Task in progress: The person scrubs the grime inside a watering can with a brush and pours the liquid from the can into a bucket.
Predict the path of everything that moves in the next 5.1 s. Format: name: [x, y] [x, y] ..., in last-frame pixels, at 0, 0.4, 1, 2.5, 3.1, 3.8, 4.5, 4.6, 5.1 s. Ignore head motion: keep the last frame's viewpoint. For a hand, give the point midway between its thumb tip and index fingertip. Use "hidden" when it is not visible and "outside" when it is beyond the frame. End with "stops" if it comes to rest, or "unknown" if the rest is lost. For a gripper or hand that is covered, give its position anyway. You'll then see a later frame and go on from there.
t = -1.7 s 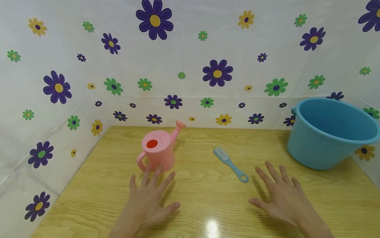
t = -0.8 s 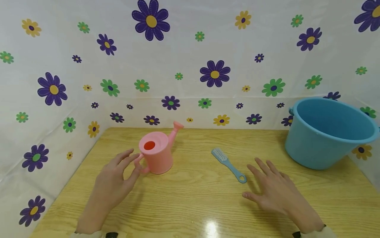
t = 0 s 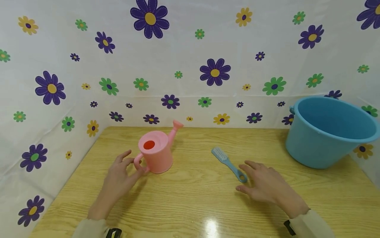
pink watering can: [156, 152] [156, 152] [156, 152] [160, 151] [161, 151] [161, 152] [165, 151] [165, 151] [170, 151]
blue scrub brush with white bristles: [229, 164] [229, 164] [229, 164] [230, 163] [231, 163] [232, 162] [234, 155] [234, 153] [225, 155]
left hand: [141, 163] [146, 162] [150, 156] [153, 160] [153, 161] [154, 161] [158, 160] [158, 160] [163, 161]
right hand: [229, 173] [229, 173] [228, 171] [233, 172] [234, 171] [234, 169] [236, 162] [236, 160] [229, 162]

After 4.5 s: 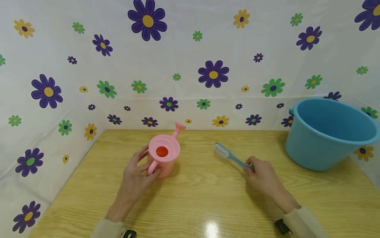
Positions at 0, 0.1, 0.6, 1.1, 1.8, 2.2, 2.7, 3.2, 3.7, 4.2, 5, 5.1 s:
pink watering can: [163, 154] [164, 154] [169, 154] [174, 155] [176, 156] [178, 156] stops
blue scrub brush with white bristles: [234, 158] [234, 156] [225, 157] [213, 162] [211, 162] [208, 161] [207, 156] [204, 152] [198, 151] [196, 152] [189, 158] [189, 158]
left hand: [156, 164] [157, 163] [161, 164] [167, 167] [169, 167] [169, 169] [169, 170] [169, 170] [169, 170] stops
right hand: [236, 164] [235, 163] [229, 164] [219, 168] [218, 169] [217, 166] [216, 158] [213, 149] [203, 147] [199, 148] [189, 154] [189, 154]

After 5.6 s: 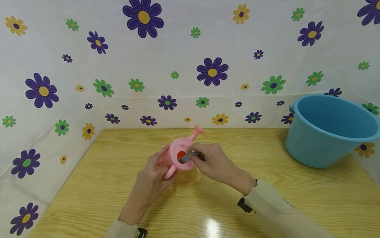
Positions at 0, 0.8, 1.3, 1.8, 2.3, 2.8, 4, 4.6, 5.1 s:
right hand: [183, 155] [190, 151] [190, 150] [187, 152] [184, 153] [183, 155] [195, 150] [192, 152] [186, 156]

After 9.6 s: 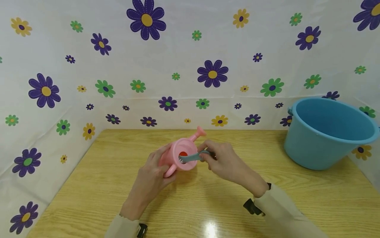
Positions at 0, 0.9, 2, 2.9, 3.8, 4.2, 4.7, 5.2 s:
right hand: [193, 153] [185, 157] [194, 150] [193, 149] [186, 151] [188, 151] [193, 151] [192, 151]

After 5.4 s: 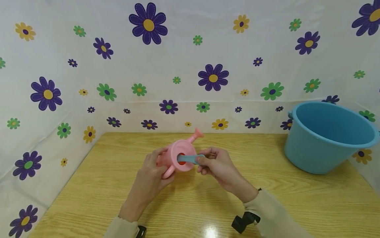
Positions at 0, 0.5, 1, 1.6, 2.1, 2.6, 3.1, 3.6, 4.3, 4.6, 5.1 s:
right hand: [191, 155] [185, 156] [183, 157] [189, 157] [194, 156] [197, 155] [194, 155] [190, 154] [182, 158] [179, 159] [183, 156]

